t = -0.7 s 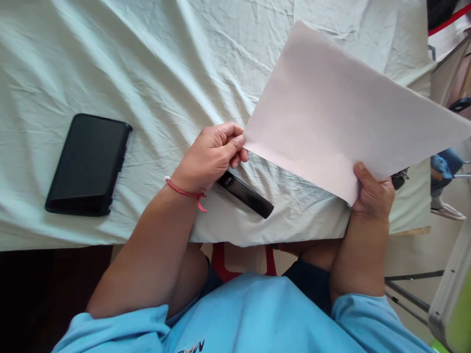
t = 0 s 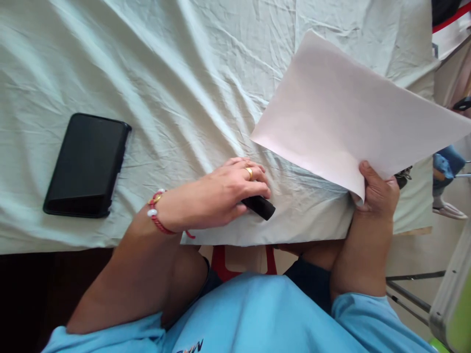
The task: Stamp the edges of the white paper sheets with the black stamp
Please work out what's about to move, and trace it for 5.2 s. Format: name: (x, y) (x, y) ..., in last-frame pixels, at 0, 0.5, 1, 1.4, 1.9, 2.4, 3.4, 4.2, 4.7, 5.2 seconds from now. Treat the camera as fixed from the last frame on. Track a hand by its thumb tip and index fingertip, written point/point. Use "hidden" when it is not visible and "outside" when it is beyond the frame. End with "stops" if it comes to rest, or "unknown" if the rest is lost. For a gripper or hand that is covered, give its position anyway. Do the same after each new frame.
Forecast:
stack of white paper sheets: (349, 116) (348, 122) (332, 137) (333, 136) (335, 138) (348, 119) (341, 126) (338, 116) (338, 114) (350, 101)
black stapler-like stamp: (252, 201) (222, 150) (222, 147) (225, 148) (232, 148) (250, 196) stops
left hand: (247, 204)/(268, 207) (215, 156)/(236, 142) (215, 151)/(236, 136) (245, 147)/(248, 140) (249, 147)/(251, 146) (253, 137)/(244, 163) (262, 144)/(244, 162) (256, 126)/(235, 148) (271, 137)/(237, 161) (274, 151)/(252, 152)
right hand: (359, 161)/(372, 157) (358, 162)/(369, 158) (351, 165)/(362, 163) (352, 164)/(361, 161) (353, 161)/(358, 159) (364, 162)/(373, 158) (362, 161)/(369, 158) (362, 163)/(367, 159) (364, 162)/(367, 160) (373, 161)/(376, 158)

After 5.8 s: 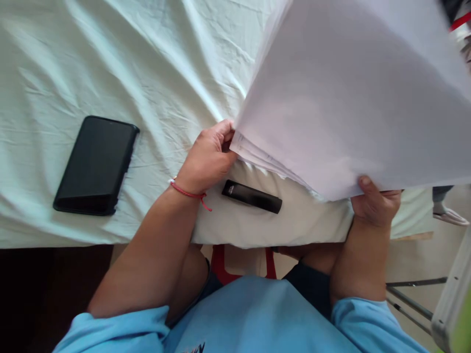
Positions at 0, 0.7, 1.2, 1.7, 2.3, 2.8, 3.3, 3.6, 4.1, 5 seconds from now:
stack of white paper sheets: (350, 93) (341, 110) (331, 139) (336, 108) (350, 101) (351, 106) (337, 128) (337, 128) (342, 121) (345, 101)
left hand: (251, 150)/(245, 142) (256, 134)/(241, 127) (253, 154)/(243, 152) (255, 141)/(259, 143) (271, 144)/(247, 159) (269, 143)/(254, 136) (276, 157)/(261, 127) (274, 158)/(261, 136) (254, 141)/(251, 136) (250, 140)/(244, 124)
right hand: (358, 178)/(377, 164) (366, 185)/(391, 164) unknown

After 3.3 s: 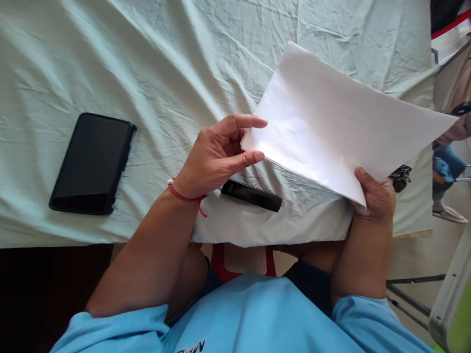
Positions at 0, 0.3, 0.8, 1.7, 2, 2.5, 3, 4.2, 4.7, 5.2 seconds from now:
stack of white paper sheets: (339, 126) (338, 126) (344, 118) (347, 98) (344, 107) (346, 114) (346, 116) (337, 136) stops
black stapler-like stamp: (251, 195) (251, 195) (251, 195) (251, 195) (251, 195) (251, 195) (250, 177) (227, 144) (230, 145) (235, 148)
left hand: (276, 156)/(261, 124) (275, 157)/(262, 134) (254, 138)/(251, 133) (249, 137)/(244, 122) (253, 135)/(250, 142) (243, 137)/(246, 141) (241, 178)/(263, 174) (239, 136)/(249, 135) (241, 138)/(252, 141) (251, 145)/(253, 150)

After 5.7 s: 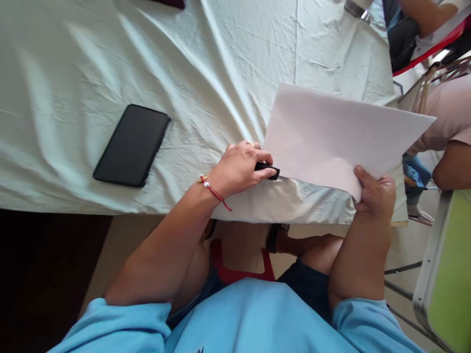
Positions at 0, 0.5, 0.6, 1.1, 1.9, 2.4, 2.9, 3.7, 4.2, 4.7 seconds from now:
stack of white paper sheets: (335, 137) (316, 130) (316, 127) (306, 124) (320, 136) (318, 131) (311, 132) (324, 129) (319, 123) (330, 123)
black stapler-like stamp: (261, 170) (257, 175) (256, 178) (256, 178) (256, 178) (256, 178) (256, 178) (255, 181) (244, 174) (244, 174)
left hand: (271, 169)/(269, 170) (254, 179)/(266, 173) (266, 162)/(261, 158) (238, 113)/(227, 115) (274, 143)/(269, 135) (276, 130)/(261, 128) (265, 130)/(253, 127) (250, 185)/(262, 186) (242, 101)/(234, 113) (266, 125)/(251, 129)
right hand: (352, 165)/(361, 164) (335, 150)/(347, 151) (333, 150)/(344, 149) (331, 145)/(337, 141) (345, 156)/(345, 151) (345, 147)/(346, 147) (336, 153)/(338, 146) (342, 154)/(346, 147) (339, 153)/(345, 149) (346, 151)/(350, 152)

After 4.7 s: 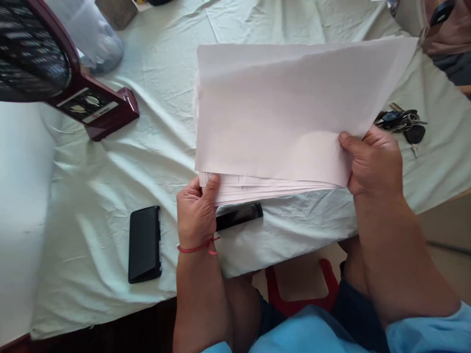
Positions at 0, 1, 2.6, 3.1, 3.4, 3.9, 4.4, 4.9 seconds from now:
stack of white paper sheets: (288, 120) (296, 112) (273, 131) (267, 142) (268, 140) (291, 110) (296, 117) (310, 113)
black stapler-like stamp: (238, 216) (238, 216) (238, 216) (238, 216) (238, 216) (238, 216) (238, 216) (231, 200)
left hand: (221, 171)/(219, 175) (219, 170)/(212, 180) (202, 180)/(192, 180) (211, 185)/(202, 185) (215, 183)/(206, 181) (212, 164)/(209, 176) (214, 172)/(209, 176) (228, 207)/(237, 195)
right hand: (333, 133)/(342, 128) (337, 135)/(346, 127) (316, 151)/(329, 142) (307, 161)/(326, 146) (306, 162)/(321, 146) (320, 140)/(330, 132) (322, 138)/(333, 133) (328, 133)/(340, 128)

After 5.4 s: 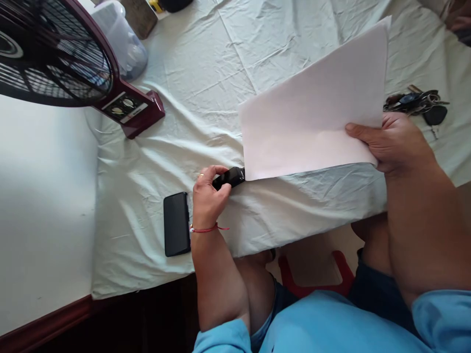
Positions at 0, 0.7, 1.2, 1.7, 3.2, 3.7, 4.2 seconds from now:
stack of white paper sheets: (318, 116) (310, 123) (310, 124) (319, 107) (300, 110) (296, 116) (294, 119)
black stapler-like stamp: (227, 178) (231, 182) (235, 182) (259, 196) (263, 201) stops
left hand: (226, 186)/(227, 174) (231, 189)/(237, 178) (244, 183)/(244, 174) (269, 201)/(272, 190) (236, 163)/(227, 177) (221, 156)/(223, 166) (224, 157)/(220, 168)
right hand: (340, 129)/(344, 126) (336, 131)/(340, 128) (334, 131)/(340, 129) (343, 121)/(347, 113) (338, 117)/(346, 112) (331, 121)/(338, 119) (328, 124)/(335, 124)

